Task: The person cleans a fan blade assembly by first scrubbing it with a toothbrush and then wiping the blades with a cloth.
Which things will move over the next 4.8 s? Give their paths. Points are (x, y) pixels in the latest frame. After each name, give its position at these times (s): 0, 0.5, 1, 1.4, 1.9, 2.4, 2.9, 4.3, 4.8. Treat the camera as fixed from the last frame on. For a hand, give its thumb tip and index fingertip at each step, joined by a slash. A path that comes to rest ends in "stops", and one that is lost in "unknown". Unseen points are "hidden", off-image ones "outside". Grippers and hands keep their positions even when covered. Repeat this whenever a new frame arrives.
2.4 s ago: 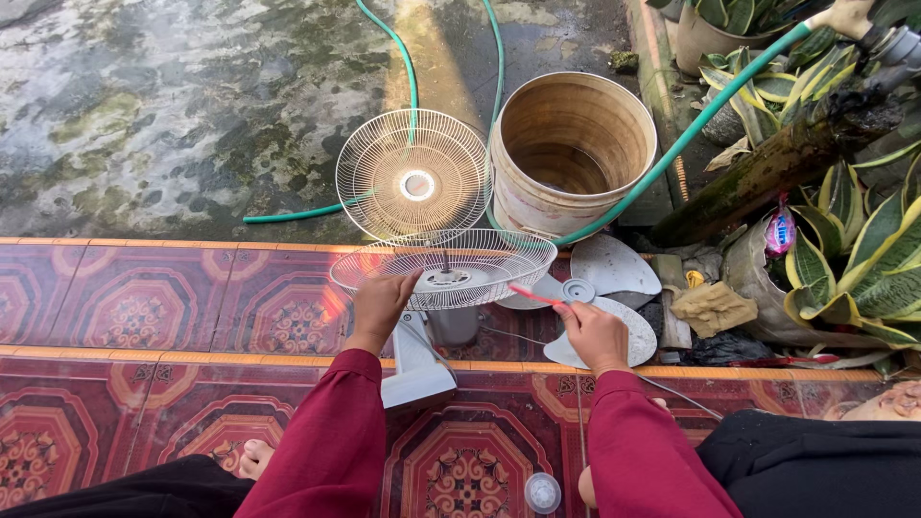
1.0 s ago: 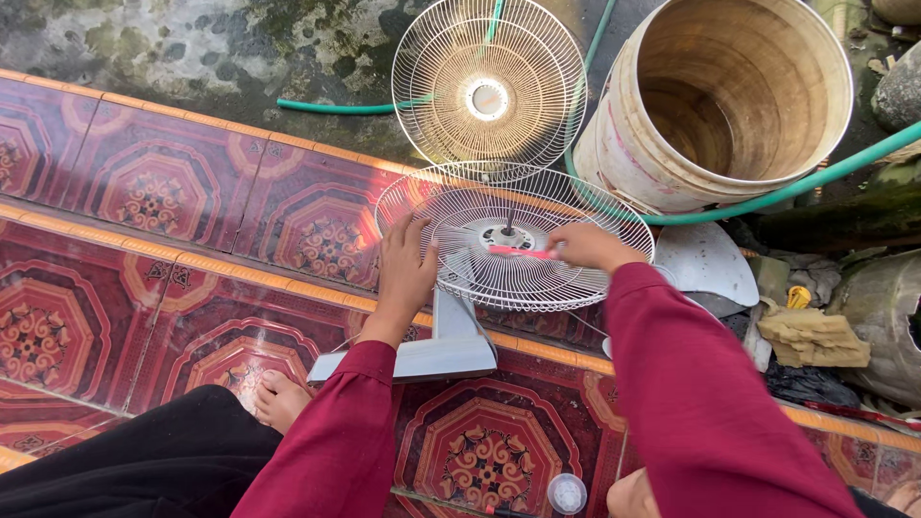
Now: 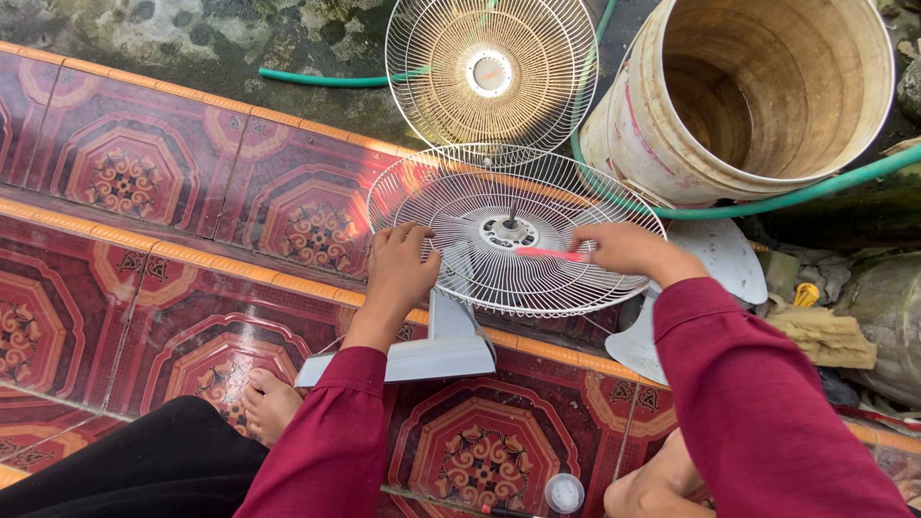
pink toothbrush: (558, 255) (640, 268) (612, 289) (603, 284) (591, 279) (571, 268) (525, 260) (568, 297) (547, 308)
white fan body with rear wire grille: (469, 279) (471, 269) (465, 324) (481, 335) (481, 335) (481, 335) (481, 335) (477, 309) (476, 318)
left hand: (434, 254)/(429, 232) (442, 231)/(432, 222) (497, 263)/(494, 245) outside outside outside outside (479, 305)/(458, 228) (491, 294)/(480, 289)
right hand: (584, 262)/(573, 255) (663, 263)/(673, 258) (641, 294)/(622, 283) (629, 293)/(616, 281) (619, 287)/(605, 275) (599, 276)/(586, 265) (554, 267)/(542, 260) (602, 304)/(599, 299) (589, 304)/(584, 296)

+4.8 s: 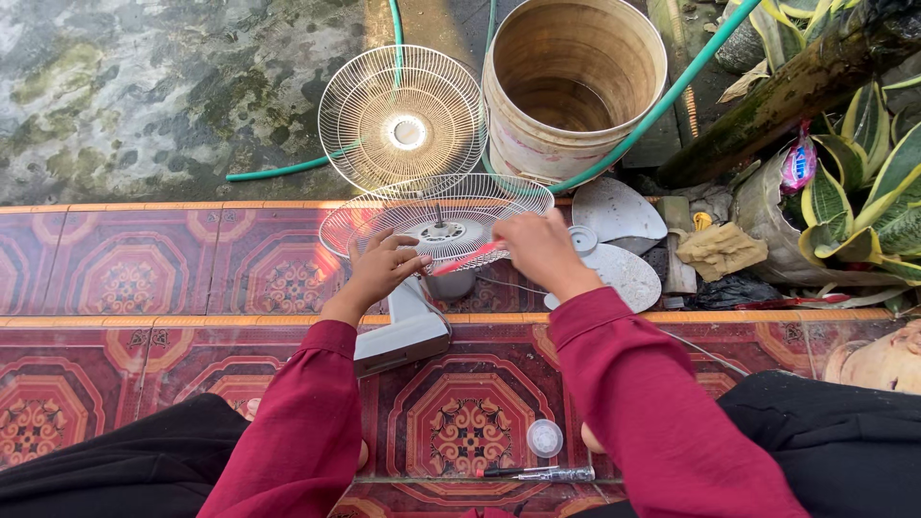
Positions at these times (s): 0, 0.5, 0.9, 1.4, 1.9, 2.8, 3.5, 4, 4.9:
pink toothbrush: (472, 258) (496, 263) (474, 286) (660, 280) (659, 245) (581, 238) (568, 255) (528, 254) (580, 260)
white fan body with rear wire grille: (420, 283) (423, 281) (425, 280) (332, 279) (294, 277) (224, 437) stops
gray three-blade fan propeller: (581, 240) (581, 240) (581, 240) (575, 246) (557, 262) (460, 198) (408, 191) (423, 211) (402, 194)
left hand: (429, 263)/(425, 268) (431, 272)/(411, 267) (434, 273)/(412, 270) (279, 269)/(277, 268) (298, 260)/(279, 225) (449, 202)/(455, 204) (413, 207)/(412, 210) (428, 225)/(418, 225) (411, 211)/(412, 207)
right hand: (502, 244)/(498, 240) (525, 259)/(529, 258) (486, 292)/(493, 287) (641, 296)/(646, 301) (629, 280)/(631, 286) (578, 283)/(580, 276) (580, 271)/(581, 271) (548, 277)/(549, 276) (596, 284)/(597, 276)

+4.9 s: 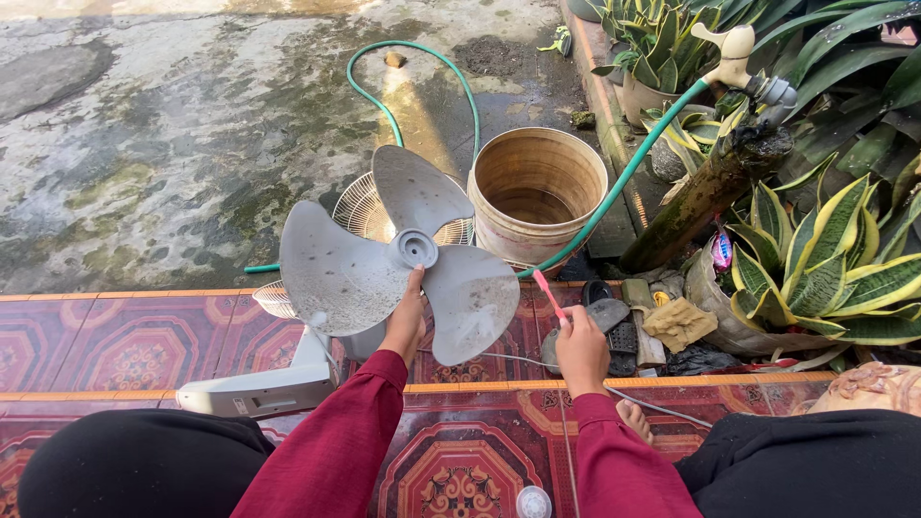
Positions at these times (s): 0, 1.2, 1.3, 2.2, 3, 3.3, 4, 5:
pink toothbrush: (551, 299) (460, 307) (489, 301) (478, 304) (464, 308) (519, 312) (458, 312) (487, 281)
gray three-blade fan propeller: (413, 250) (409, 244) (406, 240) (390, 238) (398, 233) (386, 231) (382, 229) (392, 235)
left hand: (418, 269)/(417, 271) (417, 263)/(425, 261) (414, 261)/(421, 261) (400, 256)/(418, 252) (406, 256)/(417, 246) (398, 255)/(405, 245) (394, 252)/(402, 243) (401, 253)/(416, 246)
right hand: (565, 317)/(565, 311) (494, 337)/(484, 312) (513, 334)/(505, 311) (506, 340)/(498, 318) (498, 335)/(484, 313) (535, 338)/(526, 321) (493, 345)/(479, 320) (525, 298)/(508, 287)

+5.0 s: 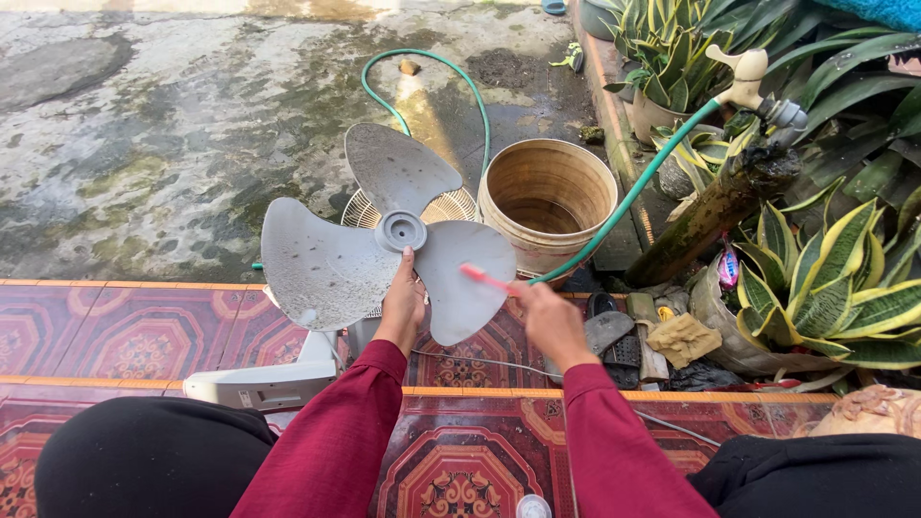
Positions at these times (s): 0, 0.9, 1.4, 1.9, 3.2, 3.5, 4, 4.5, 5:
pink toothbrush: (494, 282) (518, 255) (519, 258) (519, 257) (483, 263) (529, 246) (517, 248) (512, 260) (480, 288)
gray three-blade fan propeller: (401, 232) (424, 230) (431, 229) (426, 218) (436, 216) (433, 218) (431, 217) (425, 221) (413, 223)
left hand: (409, 250)/(424, 245) (428, 252)/(439, 248) (435, 250)/(442, 251) (431, 244)/(435, 248) (438, 239)/(455, 241) (436, 240)/(445, 248) (432, 242)/(443, 240) (426, 245)/(436, 243) (416, 243)/(430, 238)
right hand: (531, 301)/(515, 289) (552, 280)/(539, 262) (545, 280)/(536, 264) (546, 281)/(537, 266) (505, 293)/(500, 274) (544, 273)/(542, 256) (534, 279)/(530, 256) (529, 285)/(527, 271) (516, 303)/(511, 289)

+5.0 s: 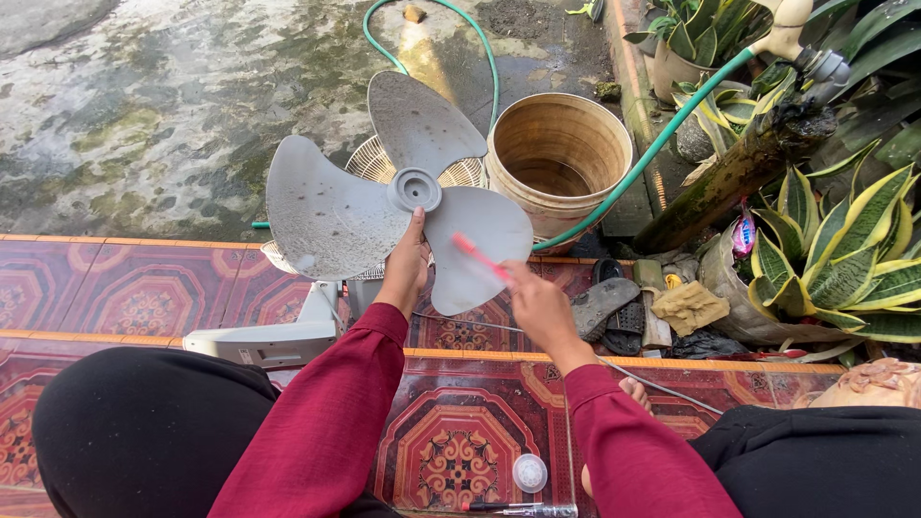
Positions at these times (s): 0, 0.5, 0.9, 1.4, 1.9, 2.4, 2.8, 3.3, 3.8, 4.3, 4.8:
pink toothbrush: (484, 259) (508, 232) (494, 293) (500, 318) (493, 300) (507, 281) (481, 264) (481, 273) (487, 284) (497, 267) (521, 256)
gray three-blade fan propeller: (414, 191) (428, 193) (425, 191) (399, 189) (384, 191) (407, 215) (435, 251) (442, 269) (438, 277) (445, 273) (457, 281)
left hand: (417, 212)/(432, 207) (430, 216)/(442, 215) (422, 221)/(430, 221) (404, 214)/(422, 205) (393, 214)/(408, 208) (403, 232)/(413, 243) (426, 256)/(427, 271) (434, 274)/(432, 285) (431, 280)/(430, 288) (437, 276)/(431, 290) (448, 282)/(438, 297)
right hand: (520, 276)/(516, 261) (523, 261)/(521, 247) (522, 292)/(514, 284) (524, 313)/(523, 311) (517, 315)/(516, 312) (532, 298)/(530, 296) (509, 287)/(508, 285) (507, 298)/(510, 297) (515, 311)/(517, 309) (515, 294)/(519, 290) (534, 284)/(537, 281)

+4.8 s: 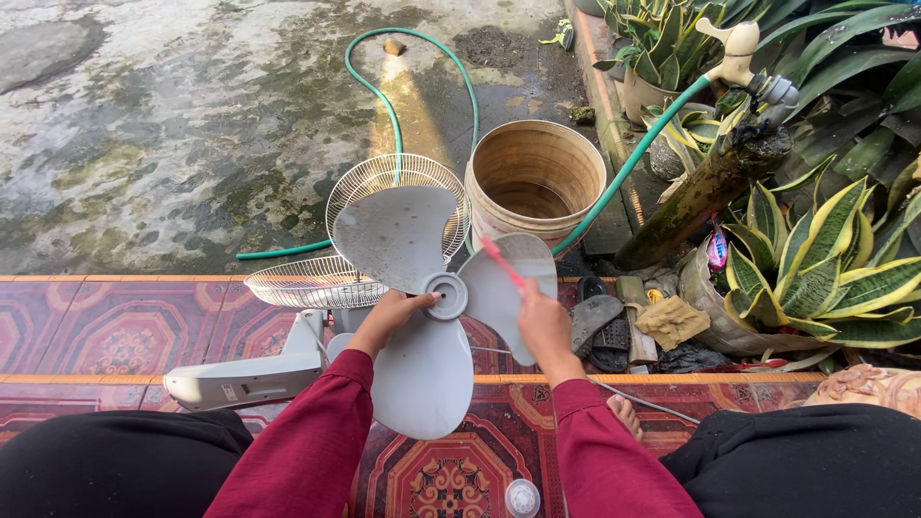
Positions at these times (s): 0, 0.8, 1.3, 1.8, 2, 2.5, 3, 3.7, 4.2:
pink toothbrush: (507, 268) (489, 221) (516, 232) (498, 243) (551, 249) (552, 255) (506, 273) (511, 270) (522, 274)
gray three-blade fan propeller: (445, 295) (425, 266) (429, 271) (438, 281) (443, 282) (432, 276) (419, 277) (410, 272) (408, 271)
left hand: (436, 297)/(427, 312) (417, 269)/(417, 279) (421, 273)/(422, 281) (430, 283)/(427, 299) (433, 284)/(423, 306) (422, 278)/(423, 285) (412, 282)/(412, 295) (404, 278)/(402, 294) (400, 275)/(401, 289)
right hand: (520, 295)/(523, 292) (516, 243)/(514, 234) (532, 258)/(525, 229) (518, 277)/(505, 246) (557, 274)/(553, 245) (560, 286)/(555, 254) (525, 311)/(516, 274) (524, 304)/(520, 274) (533, 312)/(530, 284)

